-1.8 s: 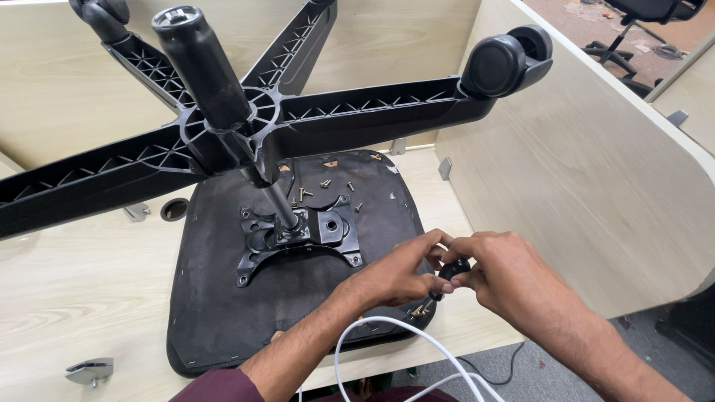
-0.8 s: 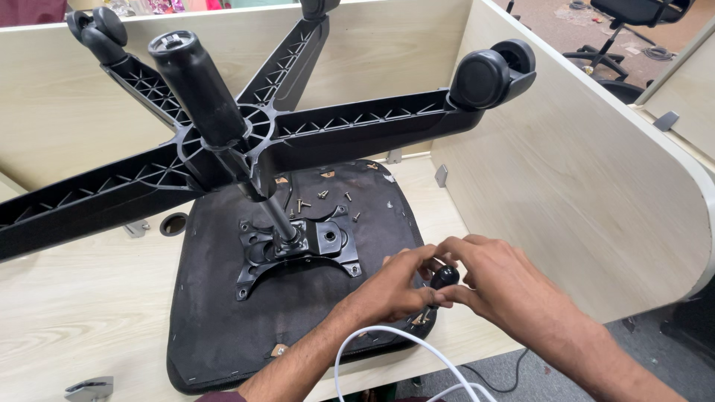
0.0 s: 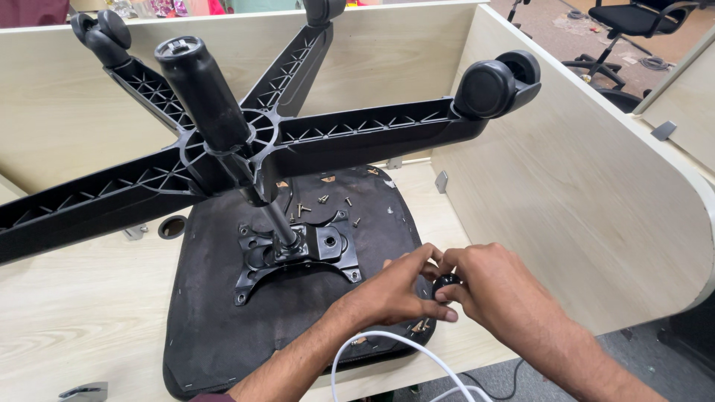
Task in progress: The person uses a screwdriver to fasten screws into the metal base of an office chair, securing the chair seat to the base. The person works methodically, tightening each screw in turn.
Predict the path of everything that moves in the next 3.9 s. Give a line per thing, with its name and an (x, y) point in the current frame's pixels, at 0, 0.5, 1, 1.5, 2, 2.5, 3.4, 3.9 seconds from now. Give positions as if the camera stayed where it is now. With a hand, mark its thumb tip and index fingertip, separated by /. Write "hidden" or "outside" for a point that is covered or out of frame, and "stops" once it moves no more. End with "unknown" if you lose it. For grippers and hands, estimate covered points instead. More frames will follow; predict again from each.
left hand: (451, 320)/(444, 264) (455, 317)/(452, 271) (457, 320)/(450, 275) (458, 315)/(446, 270) (455, 313)/(451, 269) (453, 307)/(449, 272) (465, 320)/(458, 278) (460, 315)/(450, 272)
right hand: (438, 299)/(445, 280) (447, 301)/(454, 284) (445, 304)/(450, 281) (448, 299)/(442, 284) (449, 300)/(445, 279) (446, 301)/(447, 275) (449, 297)/(468, 284) (445, 297)/(454, 278)

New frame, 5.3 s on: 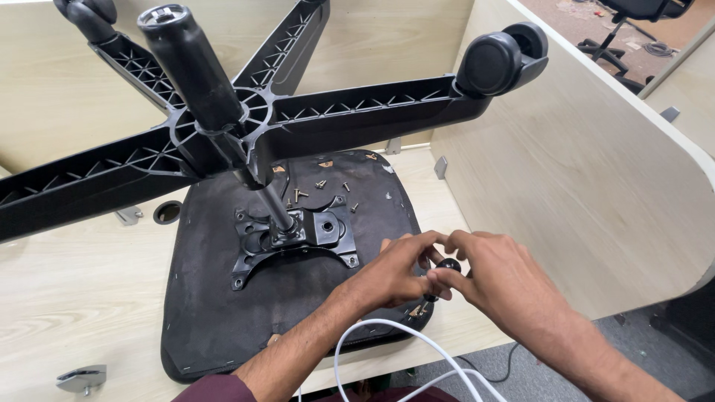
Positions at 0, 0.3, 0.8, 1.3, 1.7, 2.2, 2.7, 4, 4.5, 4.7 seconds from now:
left hand: (454, 298)/(450, 251) (450, 303)/(446, 262) (455, 299)/(449, 257) (456, 291)/(454, 251) (453, 293)/(457, 259) (460, 308)/(458, 265) (459, 299)/(452, 266) (450, 290)/(440, 250) (444, 283)/(449, 249) (451, 307)/(450, 261)
right hand: (437, 279)/(452, 264) (437, 280)/(446, 263) (444, 278)/(450, 262) (448, 282)/(446, 262) (438, 281)/(462, 265) (436, 276)/(465, 271) (429, 279)/(452, 269) (441, 275)/(455, 261) (448, 276)/(438, 258) (436, 278)/(448, 262)

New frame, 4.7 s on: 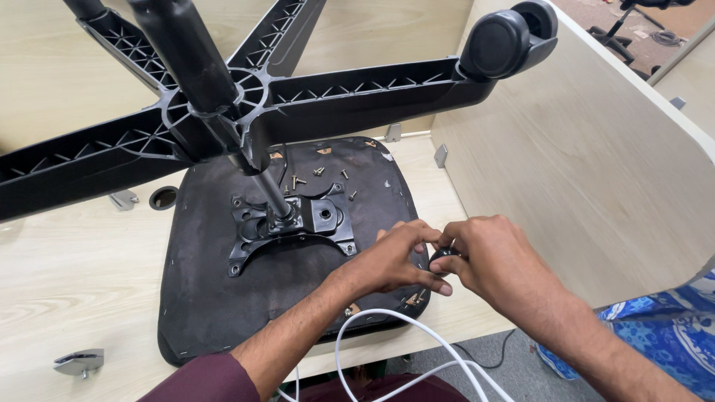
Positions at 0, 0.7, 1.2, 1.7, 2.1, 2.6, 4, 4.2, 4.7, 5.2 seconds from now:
left hand: (447, 297)/(448, 252) (444, 290)/(444, 247) (445, 282)/(446, 245) (444, 275)/(444, 244) (444, 294)/(441, 251) (449, 290)/(441, 245) (448, 280)/(446, 244) (449, 285)/(441, 240) (450, 283)/(431, 248) (448, 282)/(435, 248)
right hand: (433, 268)/(445, 252) (426, 269)/(448, 256) (450, 267)/(442, 251) (439, 260)/(465, 262) (432, 268)/(453, 263) (436, 271)/(445, 253) (431, 270)/(450, 258) (434, 272)/(449, 258) (447, 265)/(435, 247) (434, 261)/(450, 254)

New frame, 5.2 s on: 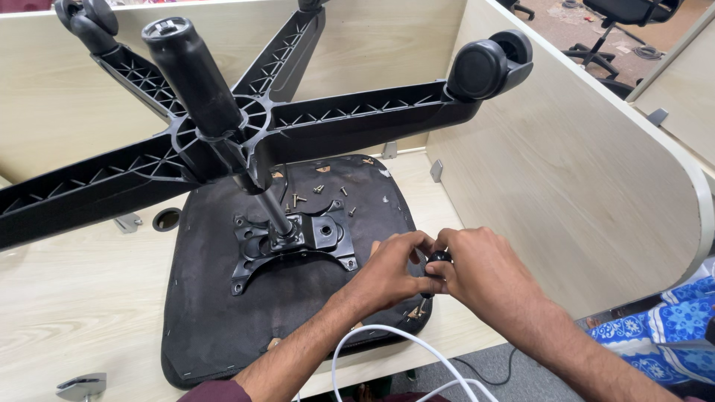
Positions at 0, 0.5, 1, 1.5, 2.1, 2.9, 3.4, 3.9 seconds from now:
left hand: (446, 293)/(432, 260) (450, 297)/(431, 265) (444, 298)/(430, 267) (447, 300)/(420, 270) (446, 298)/(431, 266) (442, 291)/(440, 264) (451, 294)/(436, 273) (434, 292)/(438, 270)
right hand: (432, 273)/(447, 266) (434, 275)/(434, 262) (430, 279)/(431, 261) (430, 290)/(421, 258) (423, 277)/(429, 258) (424, 277)/(448, 265) (433, 276)/(435, 261) (425, 269)/(448, 266)

